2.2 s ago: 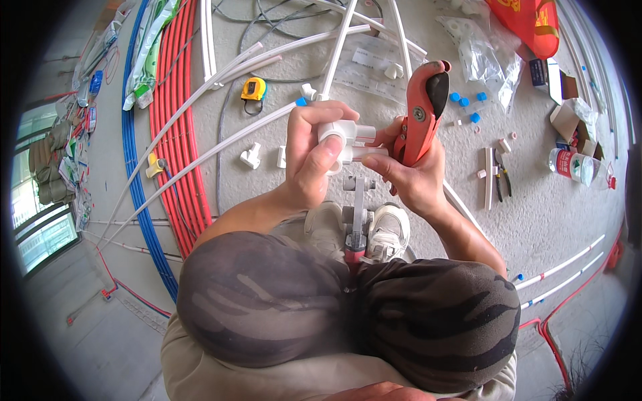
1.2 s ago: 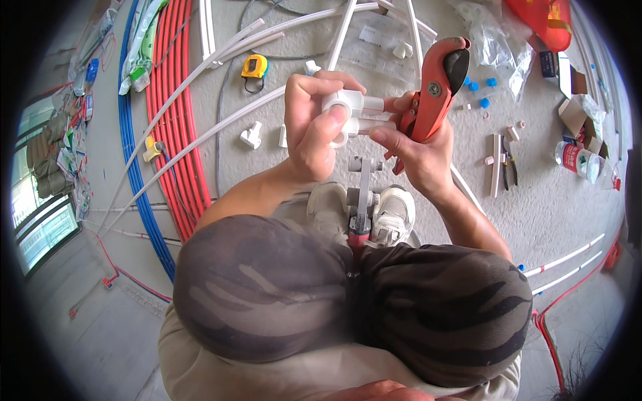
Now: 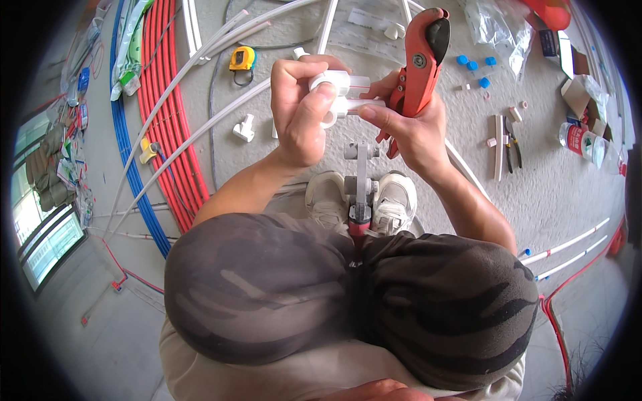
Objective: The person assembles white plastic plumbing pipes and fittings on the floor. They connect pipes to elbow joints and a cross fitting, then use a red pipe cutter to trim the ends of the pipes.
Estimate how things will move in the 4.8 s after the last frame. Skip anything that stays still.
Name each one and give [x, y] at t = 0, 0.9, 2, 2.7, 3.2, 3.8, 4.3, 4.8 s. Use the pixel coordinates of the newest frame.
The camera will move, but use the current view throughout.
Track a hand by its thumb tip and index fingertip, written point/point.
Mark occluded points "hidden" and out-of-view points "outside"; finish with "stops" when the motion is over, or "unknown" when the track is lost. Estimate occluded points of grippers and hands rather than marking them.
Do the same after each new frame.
red pipe cutter: [417, 75] [398, 126] [417, 65] [410, 75] [411, 74] [410, 76] [407, 74] [391, 142]
white pipe fittings with short pipe stubs: [338, 94] [298, 65] [302, 77] [319, 89] [322, 88] [325, 87] [324, 83] [303, 73]
left hand: [323, 90]/[321, 67] [278, 65]/[273, 46] [279, 81]/[270, 56] [298, 93]/[290, 63] [305, 92]/[291, 60] [307, 87]/[299, 58] [308, 82]/[300, 57] [283, 73]/[275, 51]
right hand: [363, 111]/[372, 99] [375, 161]/[374, 125] [375, 92]/[381, 71] [365, 91]/[374, 71] [365, 90]/[374, 74] [367, 88]/[372, 80] [371, 84]/[373, 73] [370, 172]/[370, 148]

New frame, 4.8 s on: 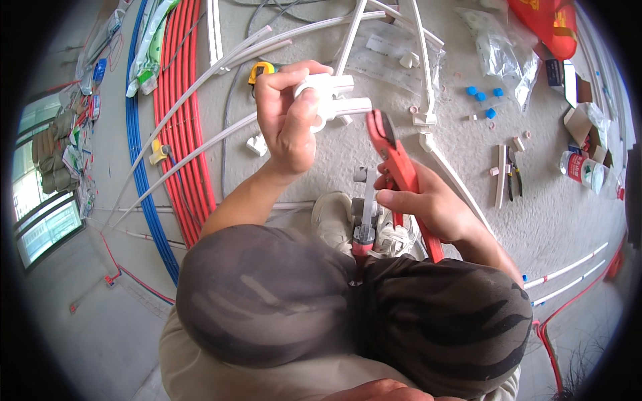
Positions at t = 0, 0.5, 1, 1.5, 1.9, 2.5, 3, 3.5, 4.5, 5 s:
red pipe cutter: [400, 168] [376, 160] [381, 153] [385, 142] [431, 99] [435, 102] [434, 107] [436, 110] [435, 109] [430, 107]
white pipe fittings with short pipe stubs: [325, 97] [326, 104] [339, 106] [346, 93] [339, 82] [357, 92] stops
left hand: [306, 95]/[301, 73] [311, 108]/[304, 84] [328, 112]/[321, 83] [343, 101]/[332, 70] [327, 88]/[325, 56] [334, 92]/[349, 63] [333, 94]/[350, 67] [338, 95]/[354, 67] [339, 91]/[356, 67] [339, 90]/[353, 66]
right hand: [380, 196]/[379, 173] [350, 180]/[351, 174] [354, 169]/[360, 174] [357, 164]/[363, 163] [396, 111]/[403, 89] [396, 102]/[404, 84] [396, 106]/[405, 91] [397, 107]/[407, 91] [397, 109]/[406, 92] [395, 108]/[402, 90]

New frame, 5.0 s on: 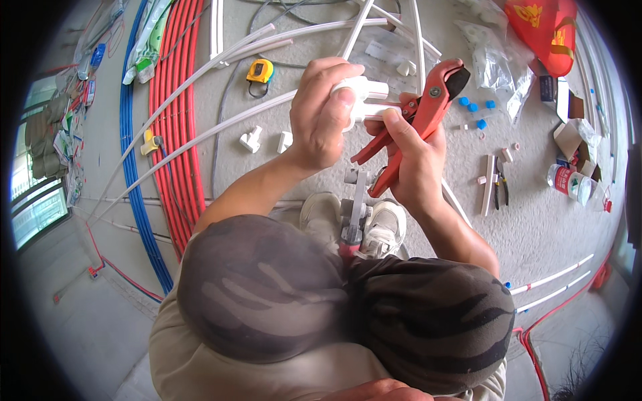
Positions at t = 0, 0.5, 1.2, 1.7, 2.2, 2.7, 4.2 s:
red pipe cutter: [425, 115] [378, 156] [419, 101] [417, 105] [416, 104] [391, 150] [365, 143]
white pipe fittings with short pipe stubs: [359, 99] [326, 84] [343, 98] [344, 97] [348, 96] [314, 79] [325, 93]
left hand: [340, 92]/[355, 71] [305, 79]/[317, 55] [317, 91]/[337, 64] [318, 86]/[339, 65] [328, 82]/[343, 67] [291, 72]/[305, 51] [303, 103]/[312, 66]
right hand: [392, 113]/[399, 97] [362, 184]/[366, 157] [389, 97]/[387, 92] [388, 101]/[384, 94] [391, 99]/[385, 93] [364, 163]/[370, 140] [336, 156]/[349, 166]

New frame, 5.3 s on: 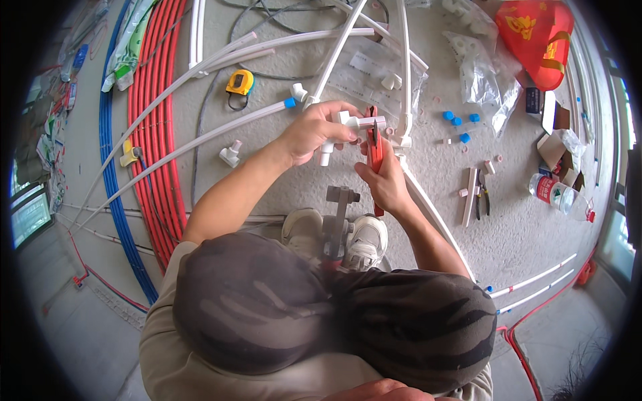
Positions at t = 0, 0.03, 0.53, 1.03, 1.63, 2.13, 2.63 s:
red pipe cutter: [375, 152] [375, 152] [373, 146] [384, 156] [416, 163] [433, 174] [490, 179]
white pipe fittings with short pipe stubs: [340, 130] [341, 130] [340, 119] [360, 127] [413, 147] [346, 130] [199, 194]
left hand: [351, 133]/[360, 118] [351, 133]/[360, 118] [352, 123]/[360, 110] [370, 134]/[377, 119] [422, 154]/[425, 142] [361, 142]/[363, 119] [209, 188]/[203, 169]
right hand: [358, 166]/[368, 137] [358, 166]/[369, 137] [359, 162]/[363, 146] [368, 169]/[376, 161] [397, 165]/[395, 174] [423, 185]/[446, 185] [480, 182]/[495, 182]

